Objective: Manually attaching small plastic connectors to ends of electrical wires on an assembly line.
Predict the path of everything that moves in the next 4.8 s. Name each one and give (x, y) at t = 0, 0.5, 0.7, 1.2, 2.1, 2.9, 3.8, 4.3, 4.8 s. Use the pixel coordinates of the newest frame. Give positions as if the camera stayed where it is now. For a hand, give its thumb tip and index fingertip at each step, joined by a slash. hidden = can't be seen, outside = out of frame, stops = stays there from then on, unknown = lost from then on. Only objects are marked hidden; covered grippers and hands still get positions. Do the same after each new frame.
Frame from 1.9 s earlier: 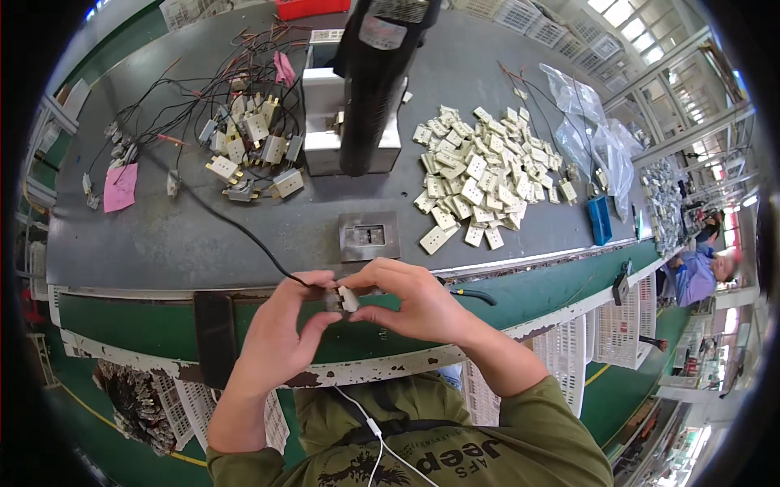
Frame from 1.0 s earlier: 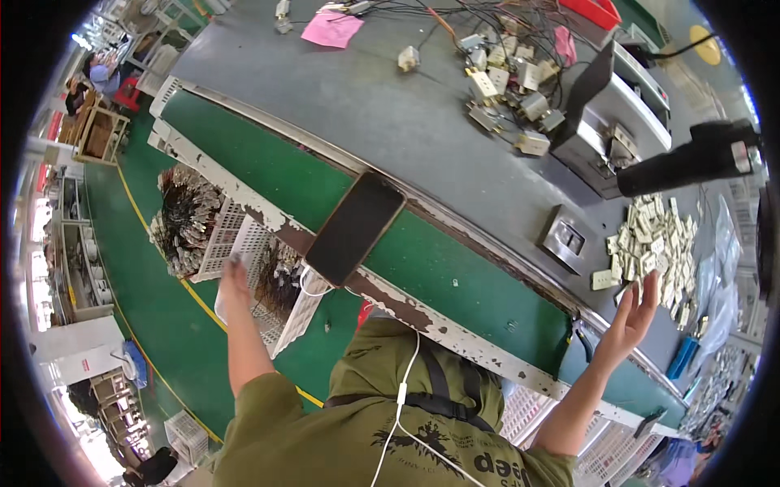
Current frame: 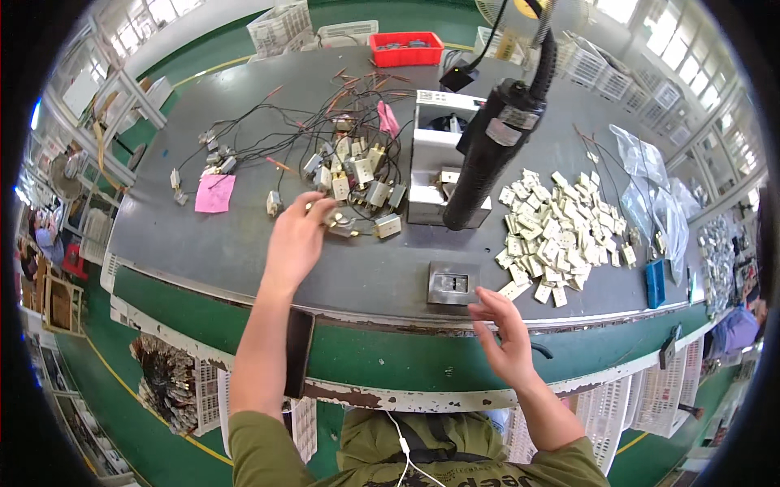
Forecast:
cream and metal switch with black wire: (316, 208) (435, 355) (482, 373) (475, 348) (471, 335) (425, 334) (416, 338) (384, 331) (161, 358)
left hand: (319, 227)/(330, 205) (405, 385)/(420, 365) (355, 380)/(362, 362) (336, 299)/(330, 281) (270, 290)/(285, 277) (416, 351)/(403, 303) (415, 352)/(408, 318) (378, 342)/(359, 301) (164, 371)/(162, 366)
right hand: (480, 324)/(483, 291) (421, 373)/(407, 337) (469, 385)/(448, 363) (460, 361)/(454, 335) (467, 352)/(462, 317) (425, 351)/(425, 316) (427, 353)/(423, 324) (501, 311)/(510, 279) (560, 278)/(585, 246)

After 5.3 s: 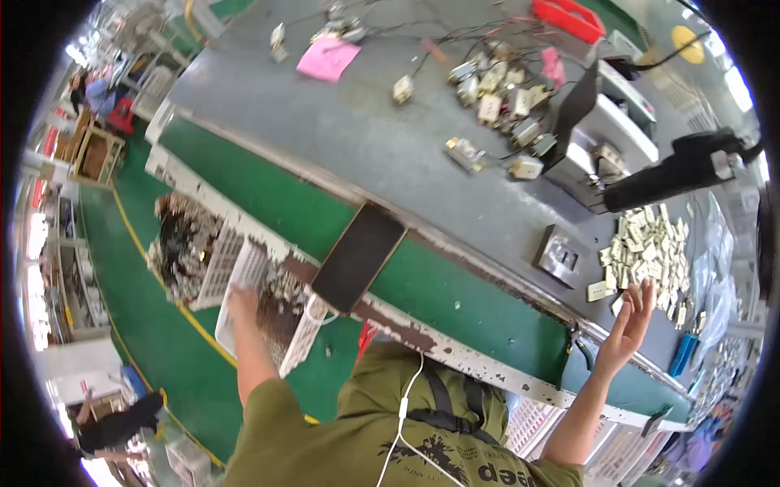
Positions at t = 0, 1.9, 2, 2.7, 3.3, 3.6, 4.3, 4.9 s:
cream and metal switch with black wire: (403, 88) (545, 330) (557, 322) (529, 301) (528, 304) (536, 313) (511, 298) (491, 296)
left hand: (231, 278)/(236, 278) (438, 170)/(464, 168) (442, 183)/(469, 180) (502, 249)/(511, 225) (500, 253)/(521, 198) (489, 247)/(520, 199) (511, 318)/(538, 269) (508, 315)/(531, 279)
right hand: (631, 307)/(652, 286) (542, 328)/(550, 307) (552, 321)/(559, 298) (530, 319)/(548, 285) (548, 323)/(538, 287) (557, 333)/(544, 294) (526, 322)/(540, 285) (518, 322)/(539, 293)

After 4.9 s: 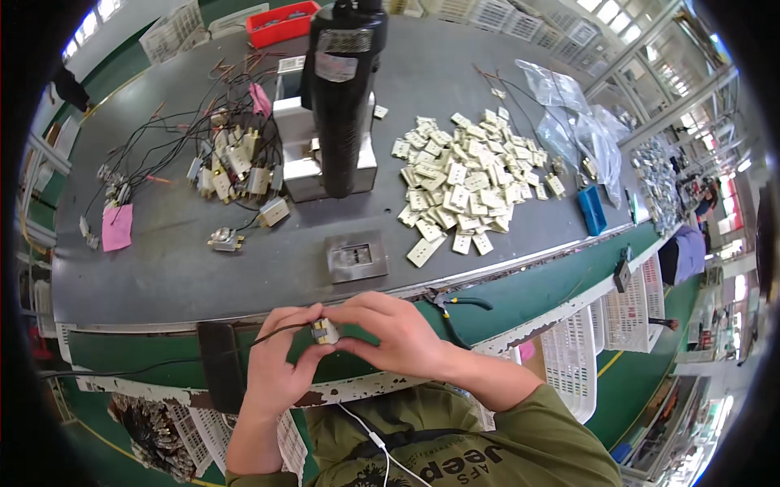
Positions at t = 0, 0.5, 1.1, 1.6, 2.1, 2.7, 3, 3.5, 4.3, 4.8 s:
cream and metal switch with black wire: (324, 331) (213, 326) hidden hidden hidden hidden hidden hidden hidden hidden
cream and metal switch with black wire: (274, 211) (274, 211) (274, 211) (274, 211) (253, 243) (308, 424) (324, 429) (381, 347) (361, 314) (358, 309)
left hand: (330, 347)/(317, 309) (211, 337)/(190, 310) (206, 440)/(211, 433) (143, 304)/(127, 289) (219, 200)/(235, 195) (262, 428)/(289, 385) (275, 413)/(287, 349) (234, 322)/(234, 308) (257, 307)/(278, 296) (286, 307)/(288, 281)
right hand: (343, 345)/(331, 315) (470, 191)/(491, 161) (462, 235)/(470, 200) (434, 262)/(435, 229) (387, 298)/(380, 270) (335, 434)/(296, 401) (332, 422)/(308, 404) (392, 354)/(377, 322) (370, 327)/(352, 295) (366, 324)/(353, 287)

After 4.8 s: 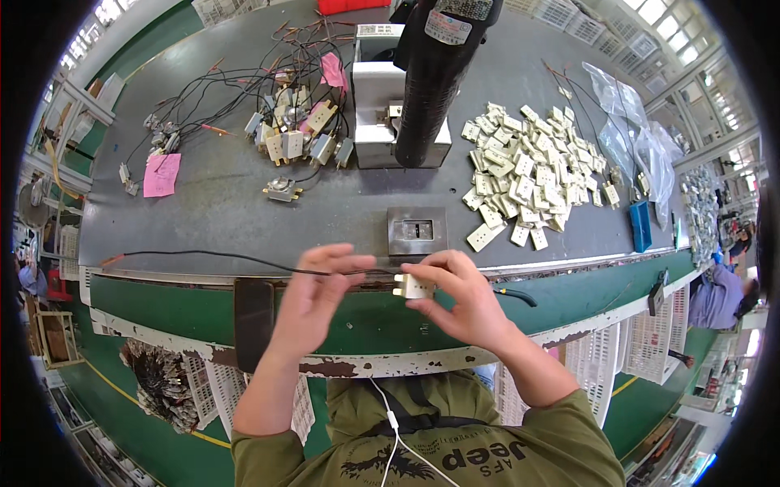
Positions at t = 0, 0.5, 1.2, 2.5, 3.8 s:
cream and metal switch with black wire: (416, 286) (394, 300) (391, 298) hidden hidden
cream and metal switch with black wire: (283, 190) (283, 190) (283, 190) (283, 190) (409, 383)
left hand: (341, 275)/(346, 248) (383, 320)/(381, 272) (384, 313)/(379, 268) (172, 349)/(156, 352) (300, 242)/(346, 216)
right hand: (417, 302)/(412, 263) (406, 316)/(390, 284) (409, 314)/(399, 279) (516, 248)/(525, 214) (407, 393)/(390, 375)

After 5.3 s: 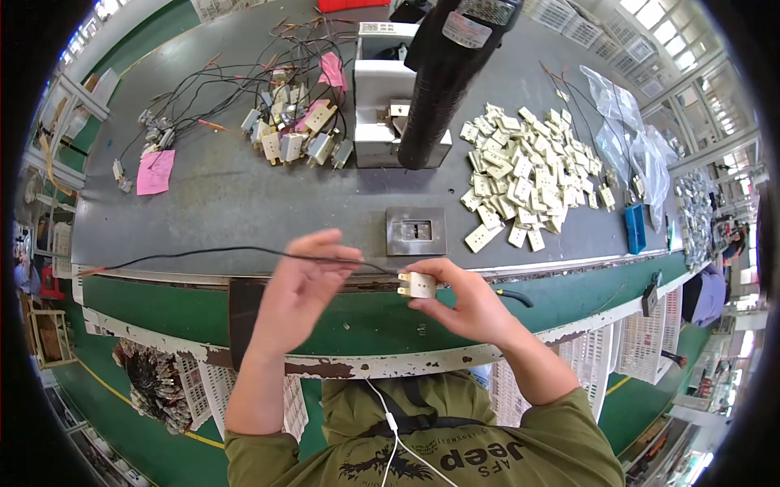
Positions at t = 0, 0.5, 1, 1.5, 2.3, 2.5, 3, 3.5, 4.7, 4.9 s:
cream and metal switch with black wire: (418, 285) (389, 295) (382, 298) (201, 291) hidden hidden hidden hidden hidden hidden
cream and metal switch with black wire: (291, 146) (291, 146) (291, 146) (291, 146) (291, 146) (291, 146) (281, 166) (405, 330) (424, 283) (399, 299)
left hand: (329, 269)/(327, 228) (387, 314)/(378, 260) (384, 314)/(373, 288) (191, 301)/(164, 278) (189, 388)/(194, 388) (130, 330)/(124, 323) (290, 173)/(284, 148) (325, 284)/(337, 250) (294, 273)/(300, 237) (379, 313)/(370, 264)
right hand: (416, 306)/(412, 271) (402, 311)/(393, 278) (401, 314)/(395, 283) (560, 178)/(570, 154) (528, 228)/(538, 197) (513, 235)/(522, 202) (471, 264)/(472, 229) (401, 328)/(377, 307) (420, 301)/(415, 263) (408, 317)/(402, 279)

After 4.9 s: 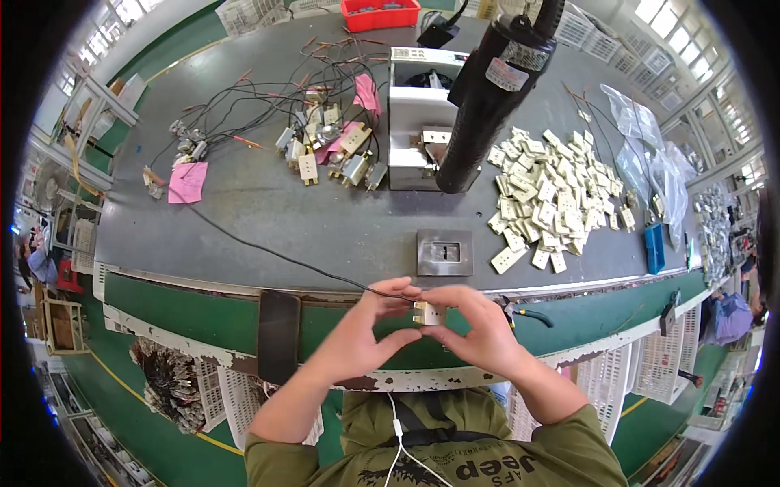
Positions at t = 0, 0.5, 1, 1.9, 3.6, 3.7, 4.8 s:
cream and metal switch with black wire: (428, 313) (417, 307) (246, 291) hidden hidden hidden hidden
cream and metal switch with black wire: (353, 139) (353, 139) (353, 139) (353, 139) (386, 291) (392, 299) (465, 319)
cream and metal switch with black wire: (355, 169) (355, 169) (355, 169) (355, 169) (307, 224) (305, 220) (307, 201)
left hand: (408, 326)/(402, 280) (410, 324)/(404, 290) (239, 305)/(209, 280) (190, 365)/(191, 366) (311, 236)/(302, 214) (311, 231)/(300, 209) (365, 315)/(357, 295)
right hand: (434, 331)/(431, 294) (432, 323)/(425, 293) (547, 213)/(576, 183) (543, 252)/(569, 217) (370, 270)/(364, 238) (374, 279)/(367, 247) (444, 343)/(437, 296)

